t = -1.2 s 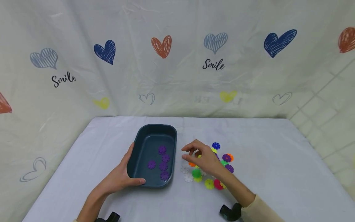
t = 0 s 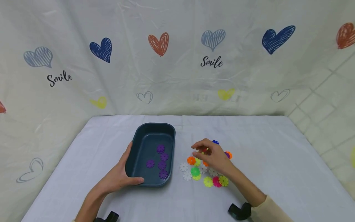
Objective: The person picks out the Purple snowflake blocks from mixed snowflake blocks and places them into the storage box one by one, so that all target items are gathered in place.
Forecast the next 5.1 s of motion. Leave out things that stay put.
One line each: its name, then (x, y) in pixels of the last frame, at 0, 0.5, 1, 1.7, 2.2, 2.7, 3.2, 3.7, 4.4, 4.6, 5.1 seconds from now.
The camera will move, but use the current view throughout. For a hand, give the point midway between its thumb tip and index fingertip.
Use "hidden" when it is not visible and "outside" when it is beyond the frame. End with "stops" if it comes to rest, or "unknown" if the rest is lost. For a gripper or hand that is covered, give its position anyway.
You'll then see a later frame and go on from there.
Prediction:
purple snowflake block: (212, 154) (212, 154) (212, 154) (212, 154) (212, 154) (212, 154) (211, 155) (212, 156) (211, 152) (209, 151) (206, 149)
right hand: (197, 152) (203, 152) (210, 153) (216, 153) (217, 155) (215, 156) (215, 157) (215, 157) (214, 153) (213, 152) (210, 151)

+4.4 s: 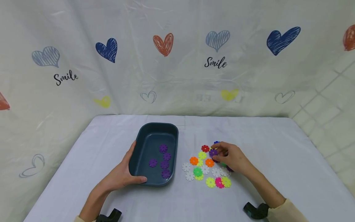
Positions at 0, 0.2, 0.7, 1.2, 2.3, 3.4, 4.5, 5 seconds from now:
purple snowflake block: (214, 153) (212, 151) (209, 149) (202, 148) (190, 148) (176, 150) (169, 152) (165, 156)
left hand: (144, 159) (144, 159) (146, 158) (148, 155) (149, 153) unknown
right hand: (217, 154) (215, 153) (213, 151) (206, 149) (193, 149) (181, 150) (170, 154) (167, 157)

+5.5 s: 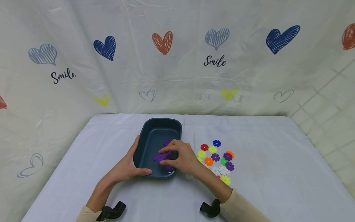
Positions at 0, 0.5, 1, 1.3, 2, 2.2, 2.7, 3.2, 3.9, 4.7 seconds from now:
purple snowflake block: (163, 157) (162, 172) stops
right hand: (164, 159) (164, 157) (171, 155) (175, 154) (189, 151) (191, 152) (198, 152) (204, 153) (211, 154) (219, 155)

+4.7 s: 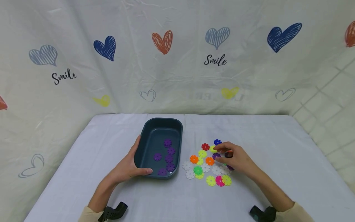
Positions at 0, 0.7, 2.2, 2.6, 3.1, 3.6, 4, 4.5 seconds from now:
purple snowflake block: (216, 157) (216, 157) (217, 156) (216, 155) (212, 152) (207, 150) (202, 149) (196, 148)
right hand: (220, 155) (220, 157) (221, 159) (219, 158) (216, 153) (211, 152) (206, 151) (199, 150)

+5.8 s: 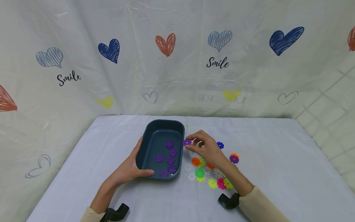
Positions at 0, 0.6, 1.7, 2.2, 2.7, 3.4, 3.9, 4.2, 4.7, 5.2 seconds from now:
purple snowflake block: (187, 142) (184, 139) (180, 136) (178, 135) (176, 143) stops
right hand: (190, 144) (187, 140) (183, 137) (181, 135) (186, 135) (192, 138) (197, 140) (199, 141) (203, 142) (207, 143)

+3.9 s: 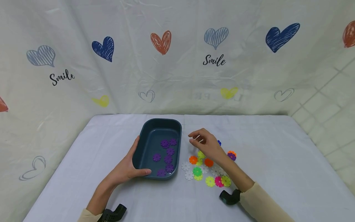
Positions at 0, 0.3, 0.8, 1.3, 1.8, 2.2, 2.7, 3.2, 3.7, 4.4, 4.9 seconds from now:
right hand: (194, 139) (197, 139) (201, 141) (205, 142) (208, 143) (212, 145) (216, 147) (220, 148) (227, 151) (234, 157) (235, 158)

